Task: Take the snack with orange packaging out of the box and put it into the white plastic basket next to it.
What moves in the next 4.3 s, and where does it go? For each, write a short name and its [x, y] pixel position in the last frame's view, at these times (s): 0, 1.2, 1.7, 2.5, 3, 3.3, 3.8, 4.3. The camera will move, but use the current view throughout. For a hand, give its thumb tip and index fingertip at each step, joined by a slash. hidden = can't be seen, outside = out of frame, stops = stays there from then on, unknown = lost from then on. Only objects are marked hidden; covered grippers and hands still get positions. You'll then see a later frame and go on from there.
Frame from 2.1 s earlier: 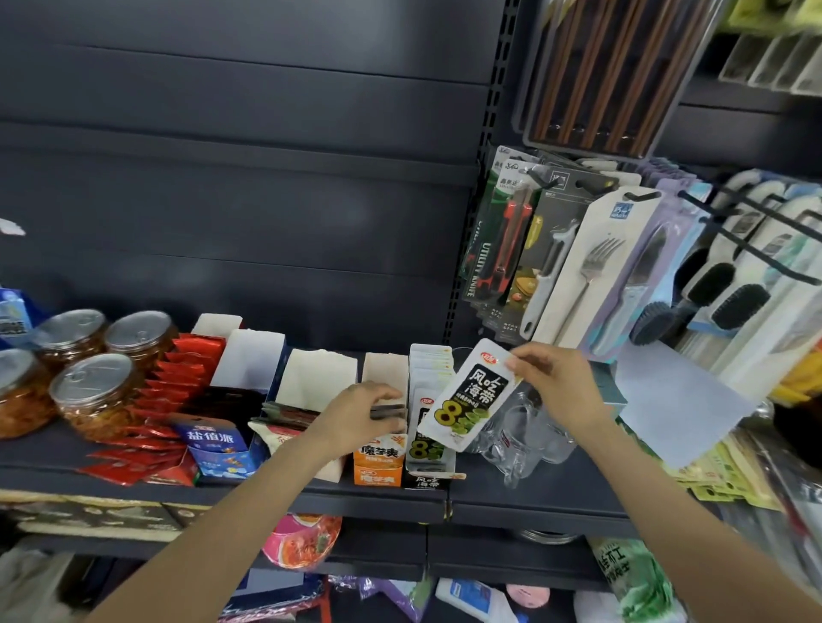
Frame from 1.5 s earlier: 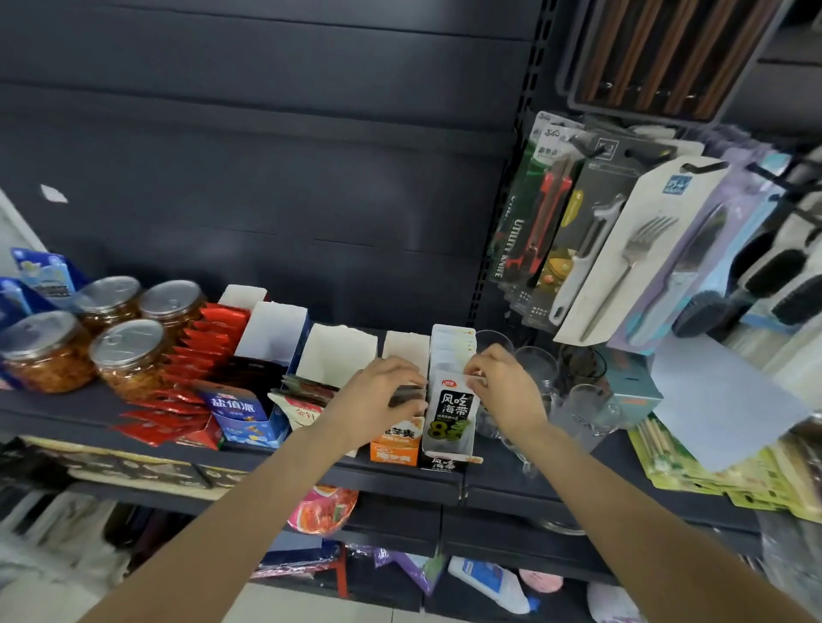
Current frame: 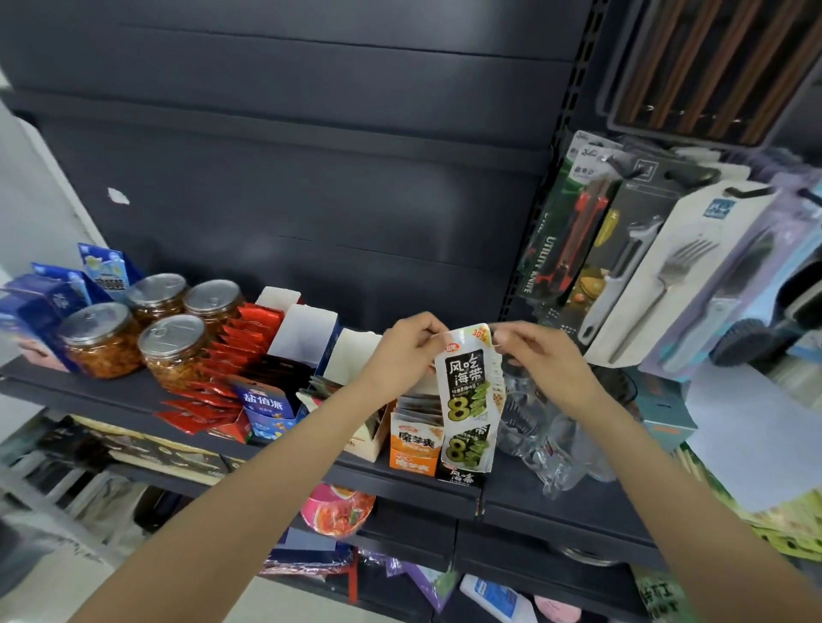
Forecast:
white and black seaweed snack packet: [466, 378] [481, 337] [478, 348] [500, 407] [470, 435] stops
left hand: [449, 334]/[450, 341] [431, 354]/[435, 311] [424, 362]/[431, 323] [427, 424]/[432, 375] [423, 421]/[425, 389] [419, 423]/[425, 392] [404, 413]/[412, 391] [409, 403]/[414, 391]
right hand: [495, 335]/[484, 325] [543, 354]/[542, 317] [548, 361]/[532, 325] [532, 382]/[525, 387] [490, 409]/[481, 397] [487, 402]/[484, 381] [438, 391]/[428, 385] [455, 353]/[441, 347]

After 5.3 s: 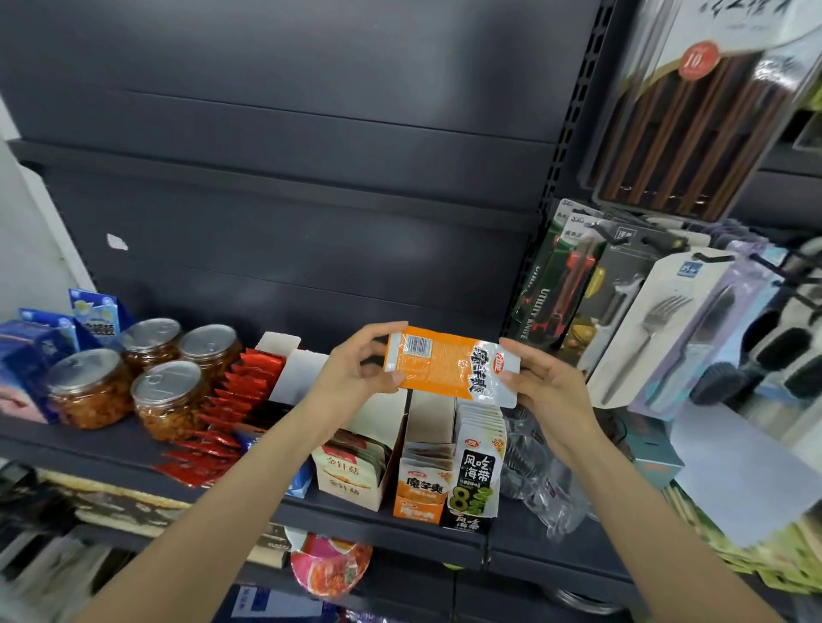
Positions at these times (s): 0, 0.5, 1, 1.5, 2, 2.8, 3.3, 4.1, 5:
orange snack packet: [452, 366] [431, 365] [457, 364] [434, 384] [428, 403] stops
orange snack packet: hidden hidden hidden hidden hidden hidden hidden [433, 383] [457, 345]
left hand: [405, 375]/[407, 325] [373, 371]/[383, 346] [379, 379]/[386, 364] [382, 374]/[388, 375] [383, 375]/[388, 378] [399, 398]/[403, 368] [397, 415]/[404, 375] [397, 379]/[403, 366] [408, 369]/[411, 341]
right hand: [497, 375]/[499, 340] [490, 372]/[473, 350] [483, 359]/[480, 366] [461, 350]/[462, 364] [444, 372]/[441, 376] [434, 394]/[431, 385] [423, 433]/[415, 432] [466, 359]/[458, 360] [516, 353]/[503, 342]

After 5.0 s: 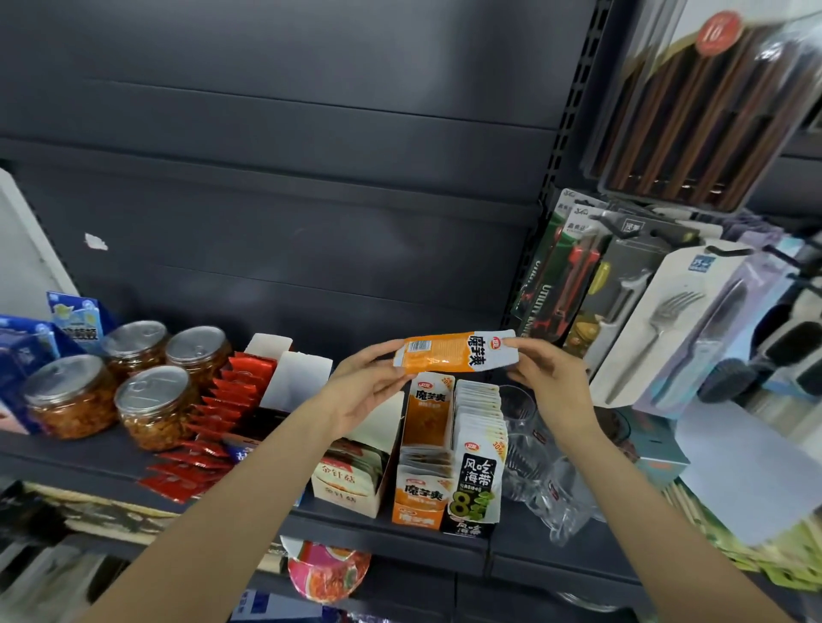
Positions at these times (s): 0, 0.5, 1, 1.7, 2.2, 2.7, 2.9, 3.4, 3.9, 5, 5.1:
orange snack packet: [456, 352] [442, 358] [449, 370] [448, 385] [423, 400] [421, 400] [422, 400] [430, 407] stops
orange snack packet: hidden hidden hidden hidden hidden hidden hidden hidden [428, 425] [476, 367] [474, 367]
left hand: [404, 373]/[407, 343] [393, 380]/[387, 327] [388, 382]/[394, 361] [387, 389]/[393, 372] [384, 392]/[394, 371] [383, 392]/[393, 365] [383, 401]/[394, 363] [381, 417]/[387, 372] [384, 404]/[387, 374] [414, 372]/[419, 329] [411, 373]/[417, 326]
right hand: [517, 354]/[504, 343] [496, 376]/[492, 342] [499, 373]/[488, 359] [475, 360]/[468, 358] [431, 384]/[425, 387] [436, 370]/[434, 363] [437, 378]/[434, 362] [432, 431]/[421, 436] [441, 404]/[434, 403] [525, 386]/[524, 352] [525, 386]/[524, 351]

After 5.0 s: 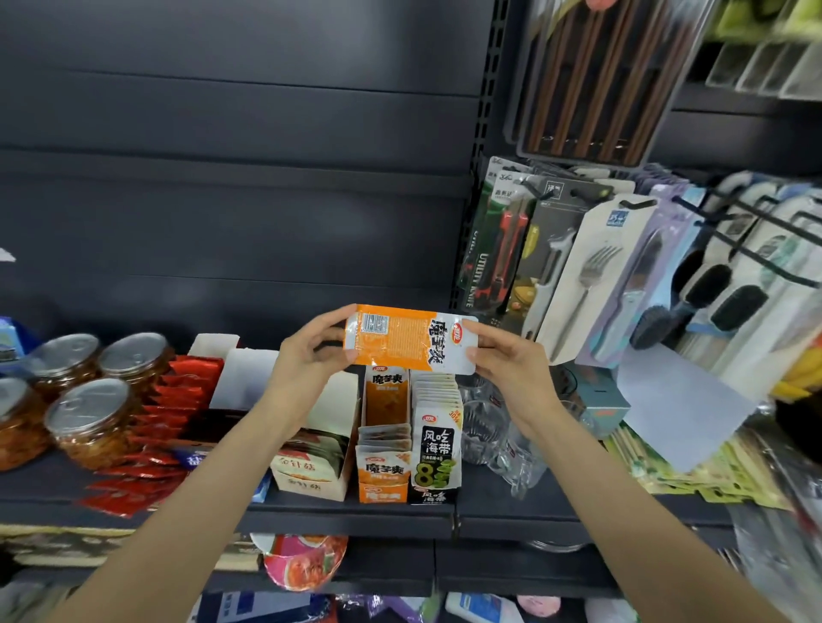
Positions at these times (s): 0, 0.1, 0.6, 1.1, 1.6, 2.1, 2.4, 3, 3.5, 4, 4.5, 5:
orange snack packet: [411, 339] [408, 340] [386, 344] [395, 358] [377, 377] [374, 382] [375, 384] [369, 388] stops
orange snack packet: hidden hidden hidden hidden hidden hidden hidden hidden [382, 379] [381, 341] [379, 343] [378, 355]
left hand: [358, 353]/[358, 309] [355, 354]/[355, 307] [329, 364]/[337, 330] [323, 359]/[331, 348] [335, 380]/[348, 352] [338, 386]/[351, 355] [336, 383]/[348, 352] [348, 404]/[344, 355] [349, 382]/[351, 351] [339, 348]/[348, 342] [338, 357]/[330, 313] [325, 360]/[331, 345]
right hand: [468, 353]/[465, 320] [469, 353]/[464, 320] [453, 346]/[439, 324] [437, 325]/[430, 324] [399, 345]/[395, 348] [395, 348]/[391, 348] [393, 350]/[393, 349] [389, 423]/[381, 419] [398, 350]/[396, 355] [428, 334]/[420, 327] [436, 354]/[429, 323] [428, 350]/[414, 338]

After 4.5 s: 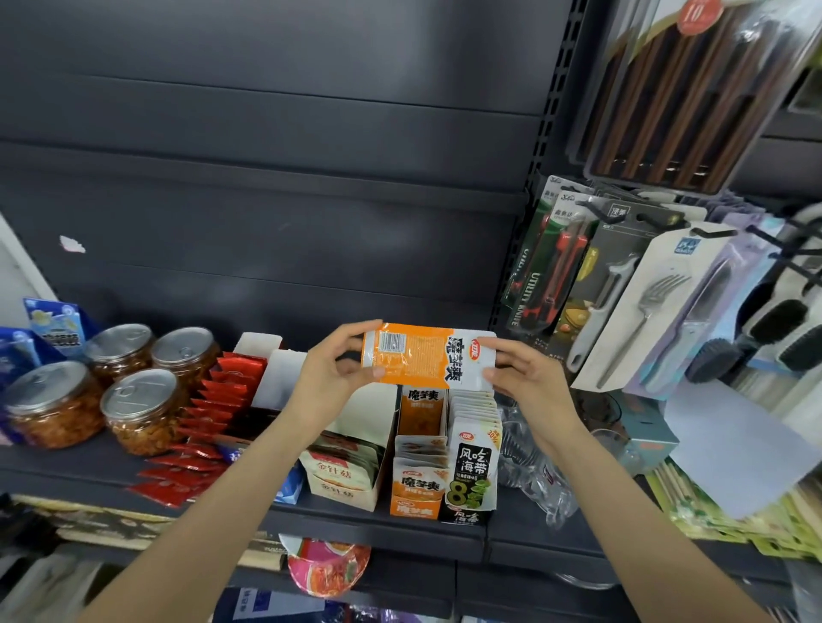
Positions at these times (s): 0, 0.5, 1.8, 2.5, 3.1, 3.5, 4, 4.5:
orange snack packet: [429, 357] [426, 370] [424, 407] [423, 390] stops
orange snack packet: hidden hidden hidden hidden [437, 399] [457, 363] [456, 359] [440, 355]
left hand: [386, 368]/[382, 323] [370, 370]/[376, 355] [373, 399]/[387, 369] [375, 401]/[384, 365] [395, 378]/[393, 362] [406, 372]/[415, 374] [404, 364]/[410, 323] [387, 361]/[390, 320]
right hand: [484, 372]/[480, 341] [476, 368]/[464, 355] [430, 365]/[423, 367] [419, 432]/[414, 426] [467, 369]/[459, 369] [512, 344]/[506, 341] [518, 371]/[511, 343] [511, 364]/[498, 334]

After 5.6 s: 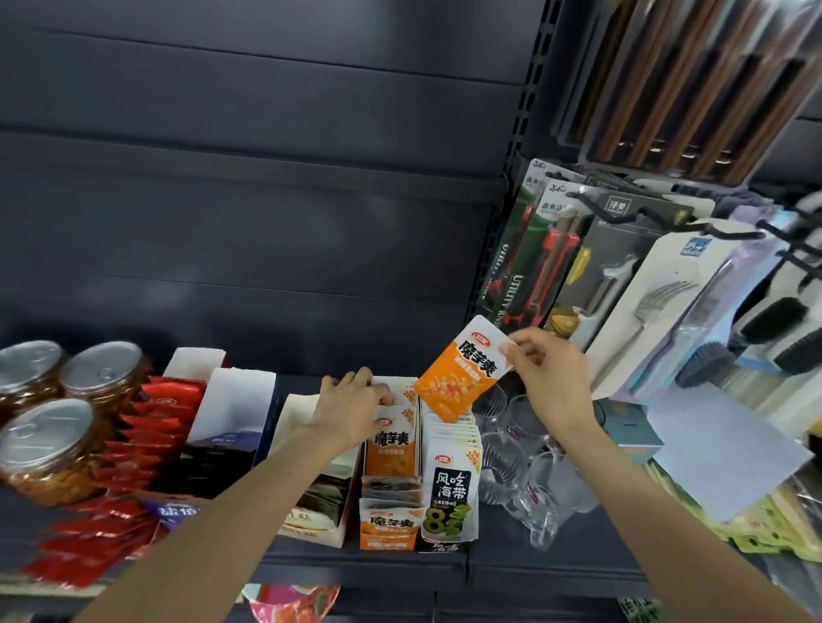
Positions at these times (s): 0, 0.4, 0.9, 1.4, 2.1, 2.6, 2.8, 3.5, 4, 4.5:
orange snack packet: [465, 369] [453, 364] [386, 400] [373, 427] [380, 514] stops
orange snack packet: [390, 446] [390, 446] [384, 445] [389, 458] [390, 469] [408, 448] [420, 429] [423, 406] [426, 412] [411, 404]
left hand: [389, 414]/[392, 387] [385, 415]/[386, 410] [371, 428]/[373, 429] [374, 443]/[376, 443] [376, 464]/[381, 462] [372, 486]/[374, 483] [374, 473]/[374, 475] [342, 390]/[371, 408] [356, 419]/[354, 386] [319, 423]/[335, 392]
right hand: [503, 341]/[499, 348] [490, 337]/[486, 343] [424, 356]/[422, 362] [407, 390]/[398, 392] [400, 468]/[388, 462] [456, 424]/[442, 423] [470, 413]/[455, 411] [503, 399]/[496, 386] [481, 417]/[478, 386] [469, 400]/[466, 368]

